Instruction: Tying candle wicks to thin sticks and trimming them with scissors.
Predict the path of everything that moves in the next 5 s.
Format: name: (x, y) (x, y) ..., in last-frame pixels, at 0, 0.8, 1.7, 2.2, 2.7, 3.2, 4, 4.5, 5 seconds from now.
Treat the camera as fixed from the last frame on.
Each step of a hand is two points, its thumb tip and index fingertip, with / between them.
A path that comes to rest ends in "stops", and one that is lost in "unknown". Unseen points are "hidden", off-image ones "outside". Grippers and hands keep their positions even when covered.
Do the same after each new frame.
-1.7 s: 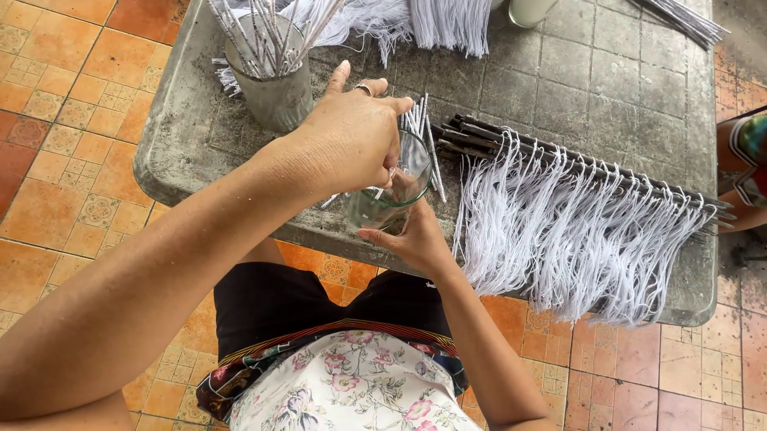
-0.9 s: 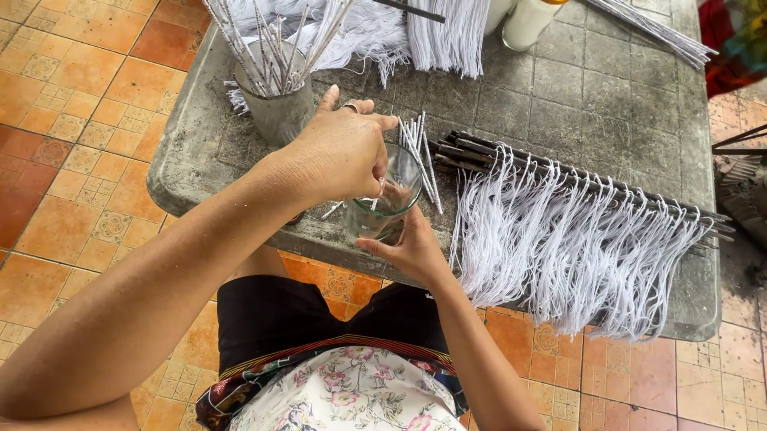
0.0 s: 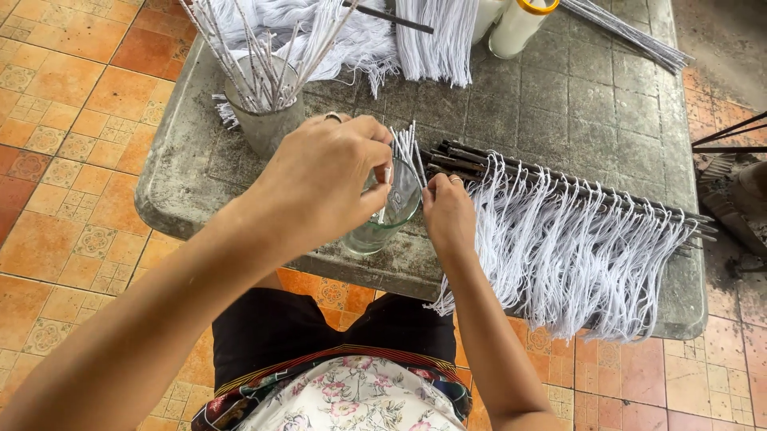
short white wick: (385, 198) hidden (402, 259) (402, 259) (402, 259) (402, 259) (402, 259) (402, 259) (412, 264)
short white wick: hidden (475, 186) (306, 162) (364, 194) (364, 202) (375, 198) (377, 194) (380, 159) (464, 251)
left hand: (379, 187)/(369, 188) (415, 240)/(432, 207) (364, 217)/(345, 218) (382, 186)/(376, 194) (378, 193)/(376, 196) (386, 195)/(382, 197) (384, 196)/(379, 197) (383, 154)/(381, 153) (461, 247)/(465, 222)
right hand: (424, 196)/(430, 196) (477, 215)/(477, 215) (426, 252)/(433, 238) (424, 245)/(426, 200) (403, 240)/(412, 199) (401, 239)/(408, 199) (401, 240)/(405, 204) (439, 234)/(441, 200) (462, 276)/(453, 268)

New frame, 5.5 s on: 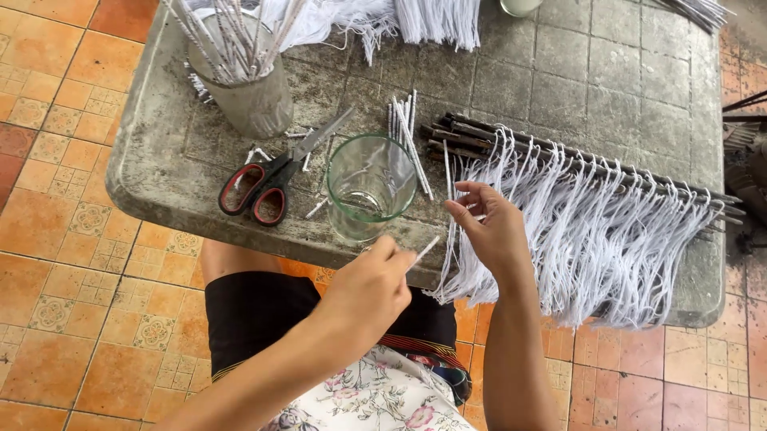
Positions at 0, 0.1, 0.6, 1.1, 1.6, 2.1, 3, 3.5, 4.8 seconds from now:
short white wick: (422, 254) (385, 284) (379, 287) (347, 170) hidden hidden (364, 192) stops
short white wick: (448, 171) (420, 176) stops
left hand: (400, 281)/(413, 258) (386, 292)/(399, 280) (360, 288)/(358, 285) (350, 180)/(327, 166) (376, 185)/(369, 185) (369, 183)/(369, 180) (364, 167)/(369, 158) (360, 157)/(369, 153) (366, 163)/(368, 156)
right hand: (449, 206)/(456, 191) (437, 210)/(439, 194) (377, 315)/(374, 313) (405, 244)/(419, 215) (401, 242)/(416, 207) (352, 246)/(387, 171) (345, 247)/(376, 173) (353, 257)/(378, 177) (353, 254)/(379, 177)

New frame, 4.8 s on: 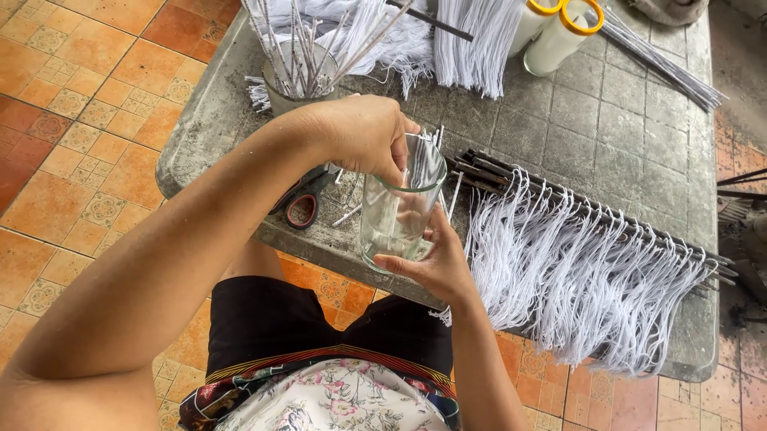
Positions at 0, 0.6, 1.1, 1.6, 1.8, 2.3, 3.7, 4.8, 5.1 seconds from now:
clear drinking glass: (401, 206) (401, 202) (402, 200) (402, 200) (409, 202) (410, 168) stops
short white wick: (394, 215) (396, 217) (395, 216) (396, 214) (415, 168) (382, 261) (381, 252) (368, 147) (368, 147)
left hand: (399, 184)/(401, 179) (399, 187)/(401, 178) (400, 187)/(403, 180) (403, 183)/(407, 179) (410, 150)/(412, 156) (381, 247)/(383, 243) (385, 245)/(383, 224) (358, 209)/(362, 169) (360, 214)/(360, 171)
right hand: (374, 267)/(406, 200) (374, 264)/(409, 200) (378, 263)/(410, 201) (374, 262)/(407, 197) (376, 252)/(410, 193) (397, 234)/(419, 199) (379, 300)/(375, 289) (432, 227)/(463, 195) (411, 222)/(436, 187)

